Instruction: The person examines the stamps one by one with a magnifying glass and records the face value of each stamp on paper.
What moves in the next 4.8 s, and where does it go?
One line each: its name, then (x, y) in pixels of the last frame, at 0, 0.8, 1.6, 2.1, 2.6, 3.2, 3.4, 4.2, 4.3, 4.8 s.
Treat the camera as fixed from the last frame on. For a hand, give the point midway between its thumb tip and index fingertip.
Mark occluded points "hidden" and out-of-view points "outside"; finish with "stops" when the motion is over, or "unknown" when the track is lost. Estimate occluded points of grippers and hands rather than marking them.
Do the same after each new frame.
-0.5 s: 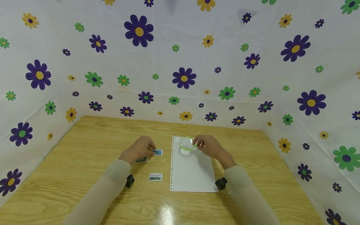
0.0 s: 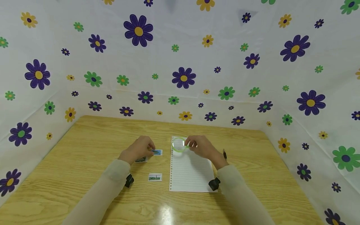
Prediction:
green magnifying glass: (184, 146) (175, 148) (171, 149) (170, 151) (170, 153) stops
right hand: (188, 146) (181, 147) (177, 148) (176, 150) (176, 152) stops

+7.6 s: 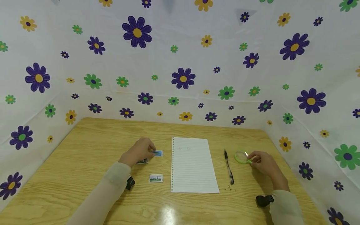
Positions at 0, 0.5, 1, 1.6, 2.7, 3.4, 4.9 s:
black pen: (228, 167) (228, 167) (228, 167) (228, 167) (228, 167) (224, 167) (224, 135)
left hand: (157, 152) (157, 152) (158, 152) (161, 149) (176, 164) stops
right hand: (249, 160) (252, 161) (251, 162) (249, 155) (228, 154) (225, 156) (217, 144)

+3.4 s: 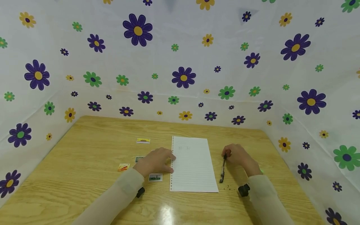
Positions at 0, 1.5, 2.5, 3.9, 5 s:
black pen: (223, 167) (224, 135) (213, 137) (211, 138) (211, 139)
right hand: (225, 155) (216, 144) (201, 143) (199, 144) (199, 145)

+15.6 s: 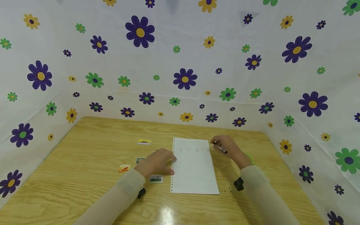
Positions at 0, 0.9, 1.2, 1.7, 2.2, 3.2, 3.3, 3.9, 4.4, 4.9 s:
black pen: (220, 148) (222, 159) (224, 162) (226, 165) stops
left hand: (176, 165) (176, 165) (176, 165) (176, 165) (176, 165) (168, 156) (165, 155) (149, 145) (143, 140) (142, 140)
right hand: (213, 144) (223, 148) (223, 149) (224, 153) (224, 154) (228, 151) (229, 152) (239, 154) (248, 159) (253, 163)

